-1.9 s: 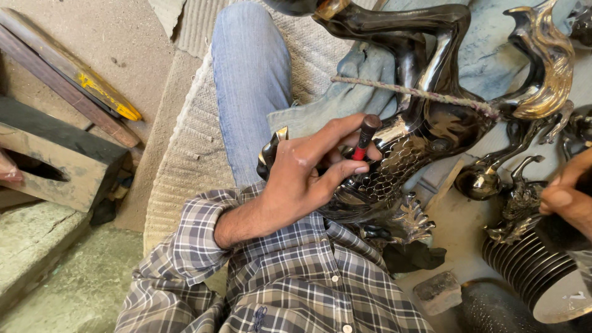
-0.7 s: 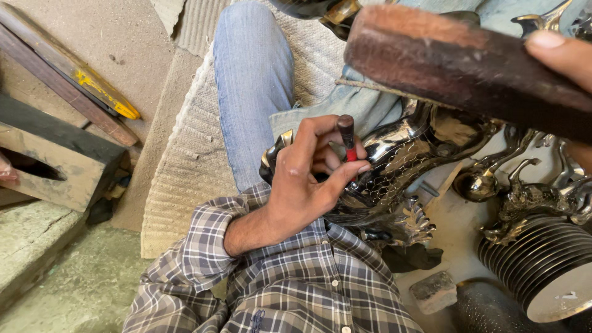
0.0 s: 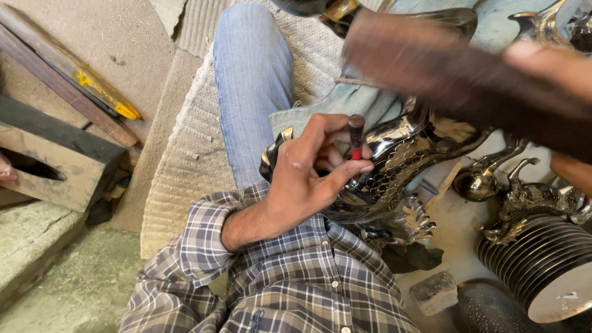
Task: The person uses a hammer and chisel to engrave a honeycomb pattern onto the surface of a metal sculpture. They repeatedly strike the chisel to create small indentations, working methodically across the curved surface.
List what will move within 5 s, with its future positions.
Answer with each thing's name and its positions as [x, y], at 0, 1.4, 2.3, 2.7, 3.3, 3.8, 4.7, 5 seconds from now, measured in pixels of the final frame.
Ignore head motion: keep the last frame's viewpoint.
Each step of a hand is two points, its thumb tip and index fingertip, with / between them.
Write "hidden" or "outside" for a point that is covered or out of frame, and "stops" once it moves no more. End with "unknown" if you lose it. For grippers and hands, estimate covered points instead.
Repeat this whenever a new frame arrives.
metal chisel with red band: [356, 142] [406, 177] [403, 162] [404, 176] [387, 149] [369, 145] [358, 137] [366, 141]
dark wooden block mallet: [481, 85] [545, 203] [540, 162] [549, 171] [531, 91] [486, 113] [575, 21] [479, 103]
left hand: [366, 164]/[352, 128] [371, 156]/[424, 163] [388, 177]/[423, 149] [385, 175]/[418, 158] [374, 160]/[389, 123] [370, 158]/[366, 121] [371, 154]/[352, 116] [372, 156]/[359, 116]
right hand: [503, 157]/[502, 128] [522, 240]/[560, 211] [534, 221]/[569, 195] [546, 220]/[578, 197] [477, 102]/[498, 66] [472, 95]/[490, 63] [473, 91]/[490, 68] [463, 87]/[480, 67]

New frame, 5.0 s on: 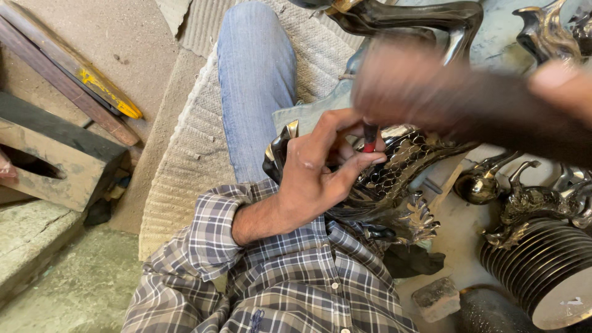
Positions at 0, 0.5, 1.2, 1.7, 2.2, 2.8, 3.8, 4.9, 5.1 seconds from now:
metal chisel with red band: [370, 138] [354, 136] [386, 141] [415, 150] [434, 171] [422, 162] [428, 155] [384, 131] [380, 120]
dark wooden block mallet: [481, 104] [473, 92] [537, 49] [571, 209] [564, 281] outside [543, 154] [499, 105] [520, 69]
left hand: [376, 153]/[363, 113] [369, 149]/[347, 117] [380, 152]/[386, 119] [400, 165]/[425, 135] [396, 149]/[453, 162] [400, 157]/[444, 149] [408, 155]/[445, 139] [388, 145]/[381, 105] [391, 140]/[379, 97]
right hand: [465, 88]/[481, 68] [465, 85]/[482, 67] [485, 108]/[504, 98] [515, 231]/[530, 236] [533, 254]/[540, 261] [566, 241]/[568, 243] [562, 211]/[565, 211] [479, 82]/[485, 83] [483, 73]/[491, 74]

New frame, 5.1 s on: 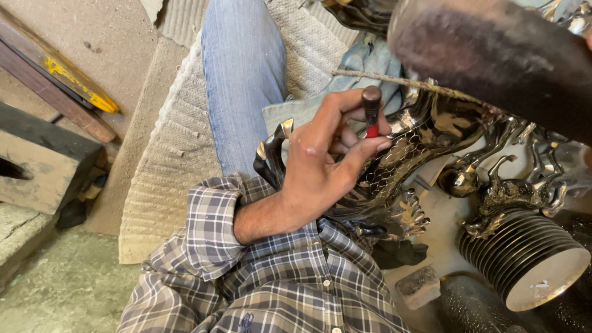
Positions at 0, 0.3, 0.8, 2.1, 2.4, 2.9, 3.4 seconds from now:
metal chisel with red band: [372, 117] [369, 116] [405, 128] [442, 141] [437, 141] [436, 156] [429, 136]
dark wooden block mallet: [504, 67] [526, 57] [566, 39] [553, 188] [542, 184] hidden hidden
left hand: [383, 138]/[371, 94] [382, 139]/[369, 97] [393, 149]/[407, 107] [421, 157]/[467, 127] [422, 159]/[472, 116] [395, 147]/[457, 133] [407, 153]/[445, 118]
right hand: [469, 70]/[476, 71] [467, 83]/[474, 83] [459, 67]/[467, 67] [518, 226]/[532, 222] [522, 219]/[527, 218] unknown

